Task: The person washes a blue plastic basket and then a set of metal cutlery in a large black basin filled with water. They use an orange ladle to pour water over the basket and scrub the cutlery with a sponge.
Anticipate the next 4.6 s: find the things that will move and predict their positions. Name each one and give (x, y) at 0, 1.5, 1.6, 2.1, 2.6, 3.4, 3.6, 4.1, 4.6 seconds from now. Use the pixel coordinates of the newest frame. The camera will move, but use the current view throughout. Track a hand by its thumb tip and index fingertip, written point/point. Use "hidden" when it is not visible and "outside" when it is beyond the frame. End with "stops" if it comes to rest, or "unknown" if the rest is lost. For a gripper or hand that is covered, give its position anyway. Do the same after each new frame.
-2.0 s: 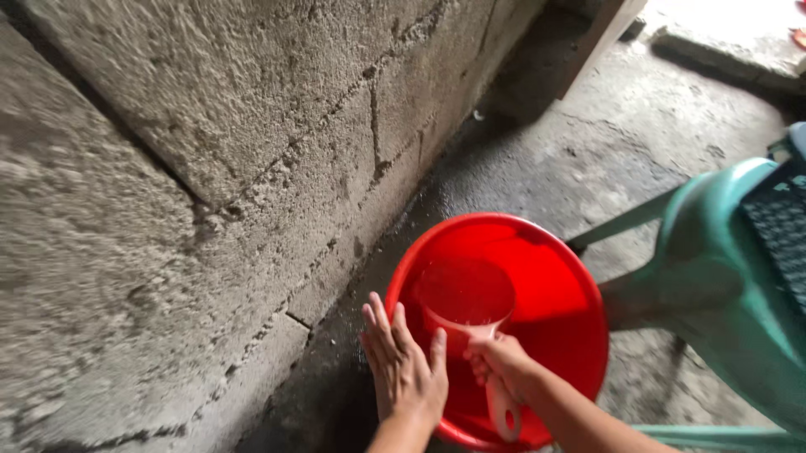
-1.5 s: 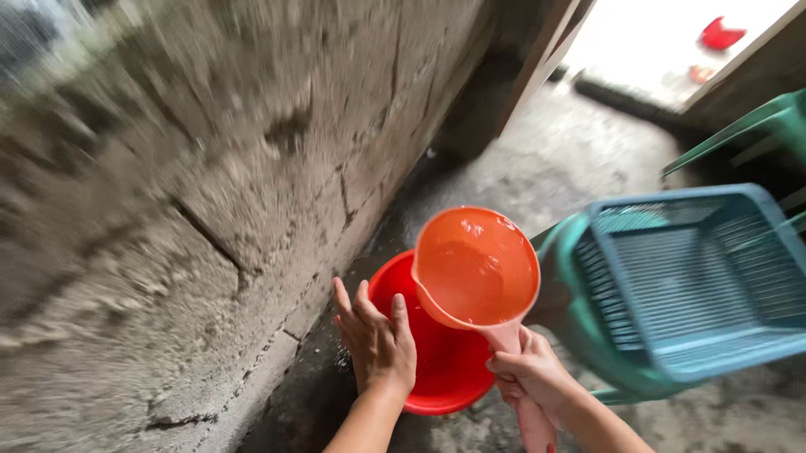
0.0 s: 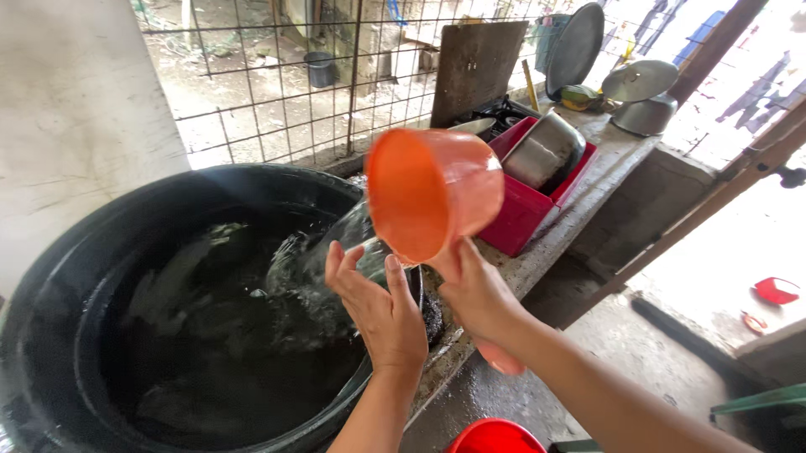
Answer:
orange plastic ladle: (441, 216) outside outside outside outside outside (502, 437) outside (553, 448)
left hand: (390, 259)/(362, 249) outside outside outside outside outside outside outside outside
right hand: (448, 288)/(455, 238) outside outside outside outside outside outside outside outside

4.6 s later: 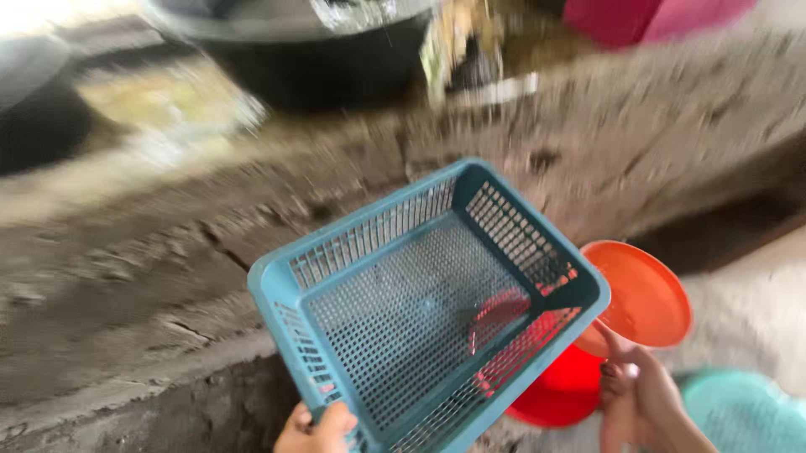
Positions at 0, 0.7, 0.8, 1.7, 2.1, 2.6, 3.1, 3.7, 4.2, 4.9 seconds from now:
orange plastic ladle: (630, 312) outside outside outside outside outside outside outside outside outside
blue perforated plastic basket: (426, 308) outside outside outside outside outside outside outside outside outside
right hand: (620, 356)/(598, 331) outside outside outside outside outside outside outside outside outside

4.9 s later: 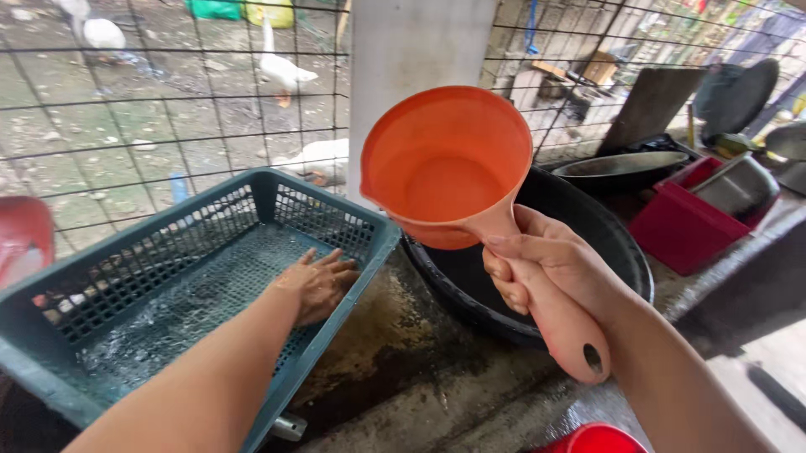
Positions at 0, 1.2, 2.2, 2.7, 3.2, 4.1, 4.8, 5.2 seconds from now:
orange plastic ladle: (466, 195) (439, 218) (462, 227) (459, 217) (452, 216) (404, 186) (329, 162) (307, 164)
blue perforated plastic basket: (201, 308) (179, 322) (181, 325) (182, 322) (191, 316) (178, 322) (174, 326) (171, 328)
left hand: (338, 294)/(360, 274) (323, 301)/(327, 265) (320, 299)/(324, 270) (323, 287)/(328, 261) (324, 280)/(333, 257) (320, 279)/(280, 246) (274, 270)/(233, 239) (266, 269)/(251, 246)
right hand: (494, 235)/(485, 229) (473, 270)/(461, 250) (494, 277)/(480, 257) (489, 261)/(479, 248) (476, 259)/(468, 247) (422, 225)/(422, 217) (342, 198)/(350, 192) (323, 191)/(328, 187)

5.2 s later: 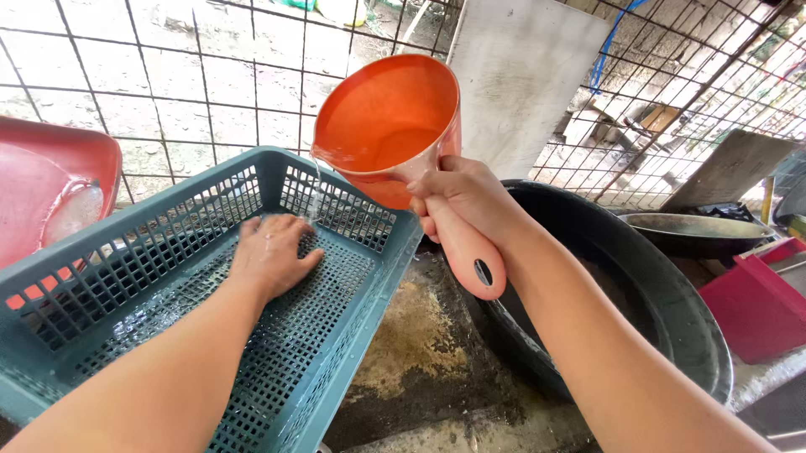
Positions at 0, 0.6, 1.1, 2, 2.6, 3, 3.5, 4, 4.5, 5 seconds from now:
orange plastic ladle: (403, 154) (392, 164) (390, 163) (397, 167) (408, 159) (454, 162) (517, 184) (533, 187) (505, 194) (433, 223)
blue perforated plastic basket: (220, 296) (221, 294) (226, 297) (222, 303) (235, 299) (220, 286) (236, 286) (281, 281) (260, 293) (265, 302)
left hand: (319, 254)/(306, 227) (321, 250)/(267, 216) (319, 246)/(278, 210) (333, 259)/(284, 212) (360, 300)/(367, 262) (321, 273)/(321, 238) (351, 310)/(382, 288) (346, 339)/(382, 301) (342, 354)/(363, 301) (266, 440)/(260, 310)
right hand: (416, 185)/(416, 182) (409, 204)/(409, 201) (401, 215)/(403, 206) (407, 217)/(409, 208) (422, 211)/(422, 203) (492, 196)/(472, 189) (554, 226)/(529, 213) (567, 239)/(541, 220) (542, 273)/(520, 247) (501, 305)/(476, 276)

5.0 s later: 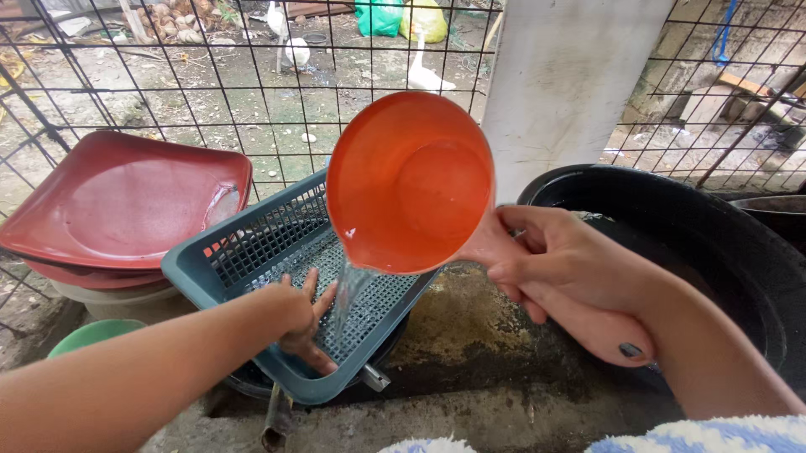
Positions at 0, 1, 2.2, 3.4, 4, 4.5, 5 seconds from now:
orange plastic ladle: (438, 204) (407, 231) (403, 221) (384, 234) (386, 235) (383, 234) (372, 191)
blue perforated plastic basket: (334, 277) (335, 294) (339, 289) (338, 287) (336, 288) (349, 286) (335, 285)
left hand: (332, 379)/(332, 285) (324, 393)/(344, 332) (361, 374)/(346, 287) (369, 353)/(366, 295) (349, 390)/(346, 296) (312, 358)/(337, 292) (307, 320)/(293, 316)
right hand: (488, 265)/(483, 248) (482, 291)/(463, 253) (467, 285)/(451, 254) (437, 297)/(430, 271) (442, 302)/(433, 273) (437, 298)/(425, 263) (404, 254)/(408, 226)

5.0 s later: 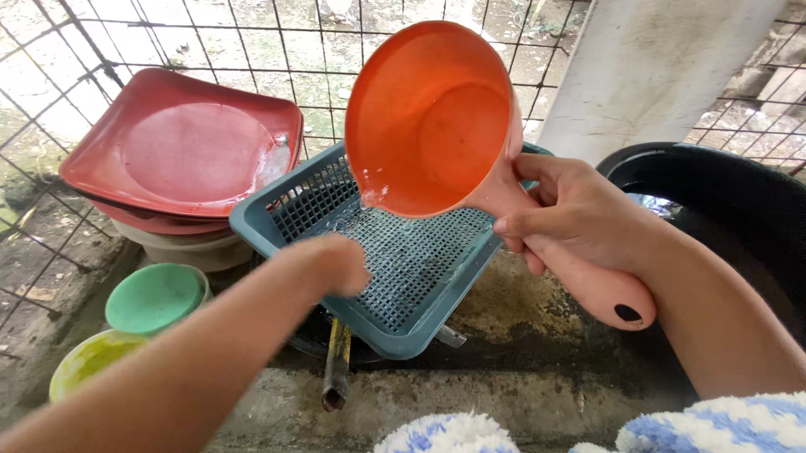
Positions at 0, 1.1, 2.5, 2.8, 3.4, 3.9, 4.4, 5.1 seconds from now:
orange plastic ladle: (458, 148) (475, 174) (475, 122) (475, 119) (460, 131) (412, 141) (501, 96) (536, 116)
blue perforated plastic basket: (390, 245) (396, 242) (390, 232) (389, 225) (383, 225) (378, 231) (398, 223) (390, 217)
left hand: (362, 276)/(347, 271) (407, 312)/(343, 280) (409, 279)/(349, 261) (400, 280)/(350, 256) (393, 289)/(331, 272) (383, 290)/(332, 249) (393, 265)/(379, 233) (438, 285)/(430, 220)
right hand: (491, 220)/(488, 190) (498, 237)/(490, 213) (504, 191)/(508, 161) (513, 192)/(504, 164) (490, 204)/(499, 174) (441, 219)/(443, 180) (517, 161)/(530, 142) (547, 193)/(555, 170)

